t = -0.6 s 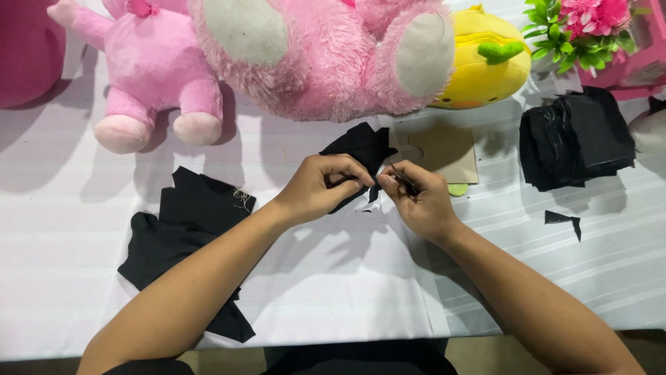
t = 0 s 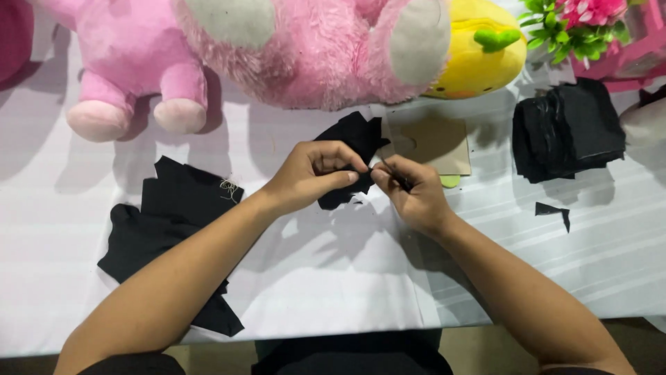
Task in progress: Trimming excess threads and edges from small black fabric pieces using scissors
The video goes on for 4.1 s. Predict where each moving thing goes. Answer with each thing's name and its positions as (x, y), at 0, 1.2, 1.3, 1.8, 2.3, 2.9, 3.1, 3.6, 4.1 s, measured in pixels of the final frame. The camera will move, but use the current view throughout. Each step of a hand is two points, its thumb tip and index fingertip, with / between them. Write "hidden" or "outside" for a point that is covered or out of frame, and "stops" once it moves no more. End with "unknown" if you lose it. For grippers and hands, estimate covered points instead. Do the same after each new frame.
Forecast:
small thread snips: (396, 175) (386, 168) (383, 168) (379, 176) stops
left hand: (354, 176)/(363, 167) (349, 170)/(358, 156) (348, 169)/(357, 152) (351, 173)/(360, 155) (350, 170)/(360, 155) (350, 171)/(361, 154) (352, 170)/(364, 154) (350, 170)/(362, 153) (353, 177)/(366, 159)
right hand: (376, 171)/(374, 178) (396, 159)/(377, 171) (392, 164)/(376, 174) (388, 168)/(367, 174) stops

